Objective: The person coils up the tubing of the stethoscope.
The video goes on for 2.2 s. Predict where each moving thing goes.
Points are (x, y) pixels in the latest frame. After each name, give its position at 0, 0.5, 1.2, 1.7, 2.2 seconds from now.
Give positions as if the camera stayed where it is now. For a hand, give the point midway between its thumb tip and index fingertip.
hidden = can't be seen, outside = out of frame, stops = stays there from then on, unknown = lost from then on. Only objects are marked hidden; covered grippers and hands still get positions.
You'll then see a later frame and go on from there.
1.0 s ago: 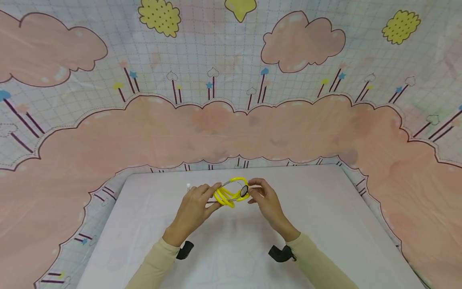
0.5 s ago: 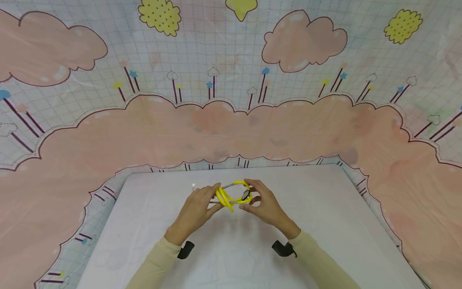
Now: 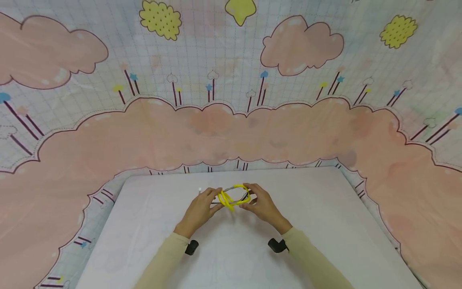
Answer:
stethoscope with yellow tubing: (231, 197) (230, 198) (229, 199) (230, 201) (231, 207)
left hand: (218, 198) (218, 198) (214, 199) (214, 201) (215, 207)
right hand: (236, 195) (235, 195) (234, 197) (236, 200) (238, 206)

